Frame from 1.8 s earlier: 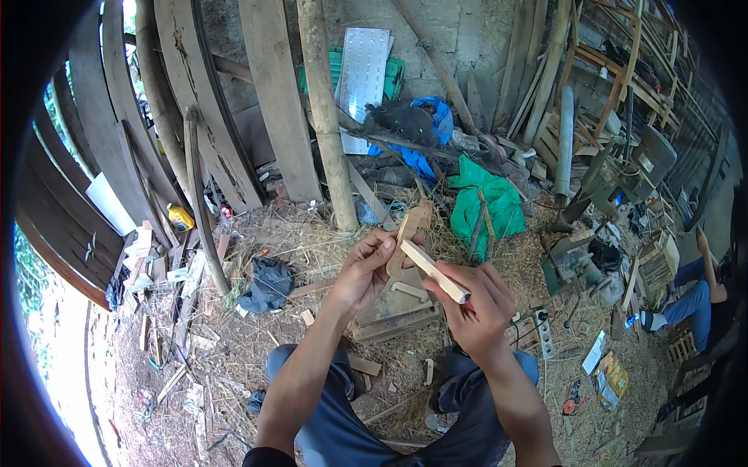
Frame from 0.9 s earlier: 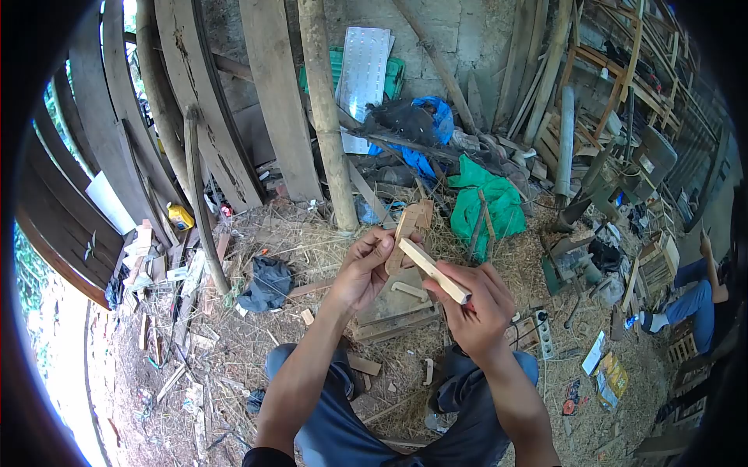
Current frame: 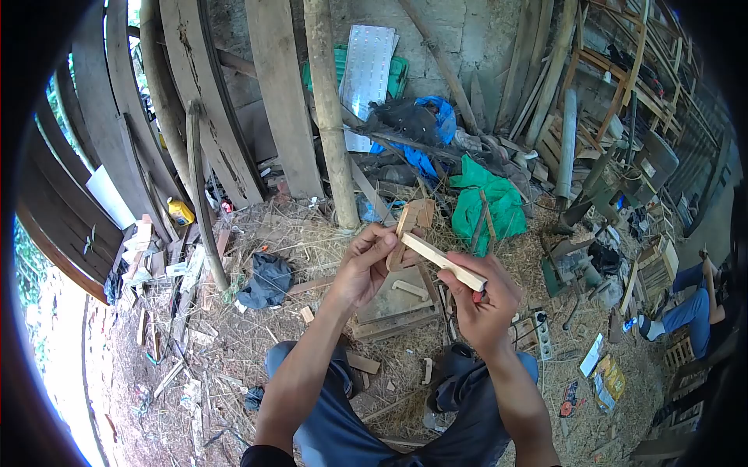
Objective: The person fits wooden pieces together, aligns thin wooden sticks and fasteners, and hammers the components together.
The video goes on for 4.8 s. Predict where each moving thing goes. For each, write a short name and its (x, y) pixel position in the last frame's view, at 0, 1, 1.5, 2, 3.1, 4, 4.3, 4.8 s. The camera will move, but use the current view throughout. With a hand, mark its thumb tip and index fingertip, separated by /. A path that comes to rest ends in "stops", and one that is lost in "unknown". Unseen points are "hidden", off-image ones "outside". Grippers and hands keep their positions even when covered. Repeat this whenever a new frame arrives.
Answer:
L-shaped wooden piece: (402, 229) (401, 224) (395, 217) (418, 247) (414, 241) (407, 239) (372, 275) (395, 286)
straight pale wooden stick: (443, 262) (440, 261) (429, 257) (427, 264) (423, 268) (433, 267) (421, 269) (418, 280)
left hand: (389, 236)/(396, 237) (380, 234)/(398, 222) (383, 233)/(390, 223) (410, 266)/(402, 238) (405, 262)/(404, 240) (405, 254)/(397, 243) (383, 281)/(378, 276) (433, 290)/(431, 284)
right hand: (443, 276)/(456, 256) (439, 280)/(452, 260) (436, 274)/(445, 259) (433, 274)/(437, 259) (429, 287)/(430, 270) (440, 283)/(442, 268) (433, 276)/(434, 273) (471, 279)/(468, 273)

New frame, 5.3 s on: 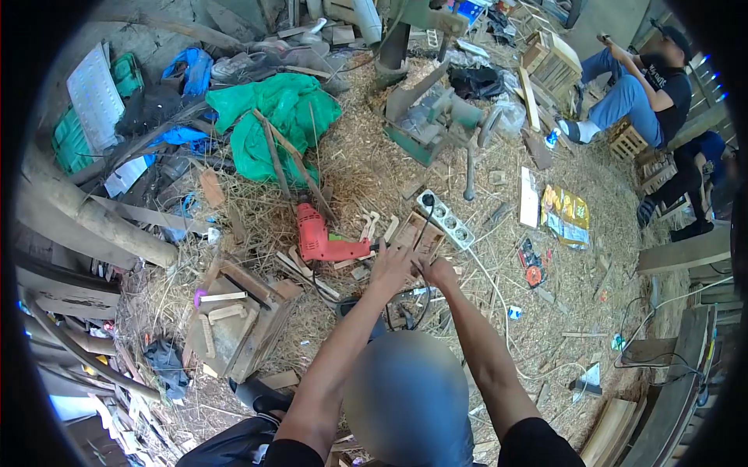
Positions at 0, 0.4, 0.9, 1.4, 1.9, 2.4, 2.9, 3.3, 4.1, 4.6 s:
small open wooden box: (416, 238) (442, 261) (334, 234) (256, 227) (251, 237) stops
claw hammer with wooden handle: hidden hidden hidden hidden hidden (350, 328) (329, 310) (267, 304) (223, 269) (285, 217)
left hand: (403, 268)/(411, 248) (394, 284)/(395, 282) (303, 256)/(299, 244) (252, 235)/(253, 225) (294, 280)/(299, 278) (344, 343)/(344, 338) (301, 334)/(301, 315) (238, 308)/(228, 297) (185, 269)/(194, 313) (271, 240)/(306, 262)
right hand: (425, 262)/(435, 267) (457, 274)/(471, 272) (368, 237)/(382, 239) (288, 222)/(293, 222) (336, 295)/(333, 289) (366, 336)/(358, 326) (348, 315)/(348, 303) (268, 318)/(268, 288) (346, 222)/(350, 222) (285, 265)/(270, 247)

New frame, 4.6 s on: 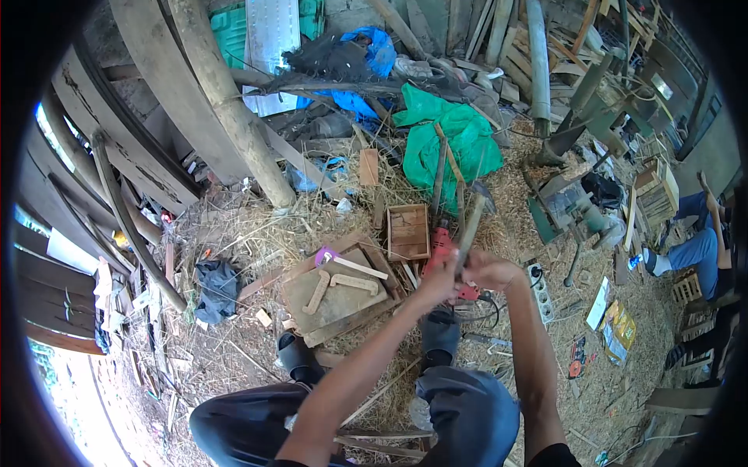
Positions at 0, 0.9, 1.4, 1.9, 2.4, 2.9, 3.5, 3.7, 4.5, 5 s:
small open wooden box: (408, 231) (450, 235) (331, 279) (254, 329) (272, 316) (276, 310) (302, 289) (306, 287) (447, 228) (471, 269)
claw hammer with wooden handle: (467, 236) (485, 255) (432, 285) (371, 325) (374, 327) (384, 318) (396, 303) (397, 305) (490, 255) (486, 291)
left hand: (454, 248)/(463, 278) (463, 285)/(464, 271) (290, 273)/(265, 239) (213, 308)/(199, 290) (238, 300)/(236, 280) (245, 311)/(239, 296) (285, 348)/(286, 340) (277, 343)/(287, 333) (422, 225)/(420, 223) (462, 273)/(460, 265)
right hand: (464, 274)/(446, 252) (466, 245)/(476, 236) (376, 288)/(399, 243) (299, 342)/(325, 293) (302, 332)/(327, 288) (314, 328)/(342, 297) (331, 309)/(359, 276) (334, 302)/(364, 273) (466, 234)/(473, 225) (480, 273)/(482, 278)

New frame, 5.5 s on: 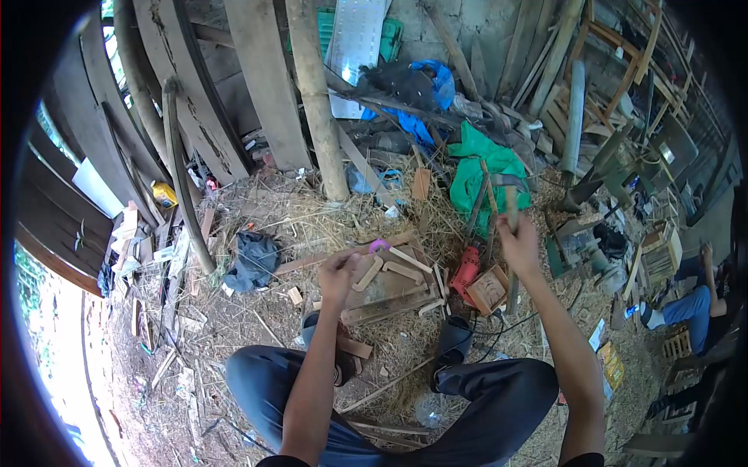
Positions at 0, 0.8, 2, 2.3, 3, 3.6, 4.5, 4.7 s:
L-shaped wooden piece: (369, 273) (375, 261) (420, 232) (421, 233) (380, 223) (349, 208) (397, 231) (395, 222)
straight pale wooden stick: (410, 259) (410, 259) (410, 259) (410, 259) (410, 259) (398, 240) (446, 198) (445, 199)
claw hammer with wooden handle: (513, 236) (433, 272) (470, 252) (470, 253) (437, 257) (421, 252) (455, 226) (458, 229)
left hand: (357, 256)/(357, 253) (370, 276)/(367, 272) (406, 235)/(410, 224) (407, 239)/(411, 228) (373, 231)/(375, 223) (335, 207)/(342, 205) (381, 221)/(397, 229) (374, 214)/(387, 219)
right hand: (501, 221)/(505, 222) (410, 252)/(418, 255) (441, 224)/(452, 222) (440, 226)/(458, 228) (414, 229)/(419, 229) (403, 242)/(414, 234) (415, 204)/(436, 192) (429, 206)/(443, 194)

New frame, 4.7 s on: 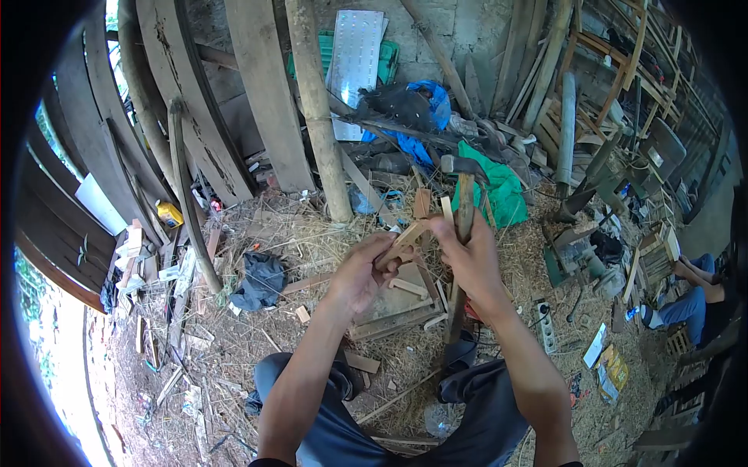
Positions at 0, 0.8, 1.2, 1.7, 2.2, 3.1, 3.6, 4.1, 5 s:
L-shaped wooden piece: (403, 241) (383, 234) (379, 232) (367, 224) (367, 223) (369, 222) (368, 210) (350, 240) (360, 271)
straight pale wooden stick: (449, 218) (413, 248) (432, 248) (421, 229) (415, 230) (415, 231) (410, 233) (371, 261) (368, 282)
claw hammer with wooden handle: (462, 245) (444, 264) (459, 269) (468, 265) (462, 267) (460, 266) (457, 268) (406, 283) (413, 272)
left hand: (386, 234)/(397, 238) (371, 226)/(382, 229) (366, 228)/(380, 232) (349, 224)/(367, 226) (351, 225)/(363, 228) (357, 225)/(364, 229) (371, 231)/(362, 226) (349, 257)/(341, 252) (362, 278)/(355, 271)
right hand: (436, 226)/(447, 214) (413, 260)/(425, 246) (440, 233)/(444, 222) (449, 230)/(464, 218) (443, 233)/(461, 220) (442, 236)/(463, 217) (436, 238)/(456, 222) (384, 272)/(394, 261) (395, 255)/(401, 253)

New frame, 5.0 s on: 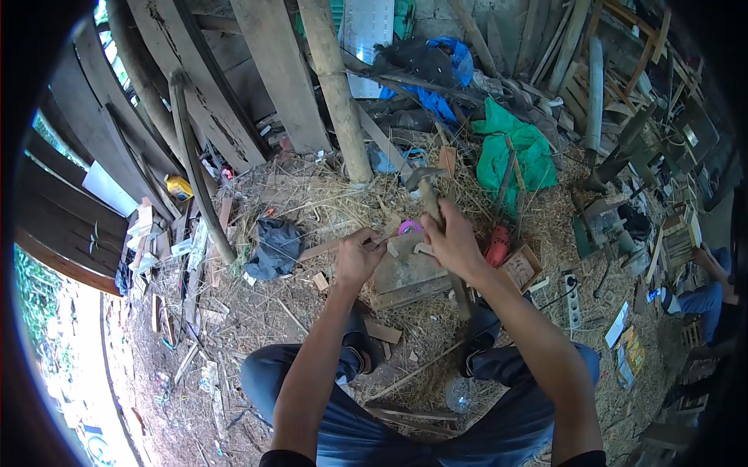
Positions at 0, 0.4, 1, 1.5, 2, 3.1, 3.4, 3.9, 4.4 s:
L-shaped wooden piece: (383, 236) (383, 236) (380, 236) (381, 237) (381, 238) (385, 236) (388, 231) (379, 196) (395, 205)
straight pale wooden stick: (392, 249) hidden hidden hidden hidden hidden hidden (413, 225) (426, 220)
claw hammer with wooden handle: (444, 237) (425, 260) (415, 256) (416, 257) (413, 257) (419, 259) (421, 255) (465, 245) (479, 247)
right hand: (424, 218)/(430, 215) (416, 260)/(422, 243) (404, 253)/(411, 235) (406, 258)/(413, 241) (406, 256)/(412, 243) (410, 259)/(415, 243) (409, 253)/(418, 240) (431, 242)/(451, 217) (447, 235)/(460, 214)

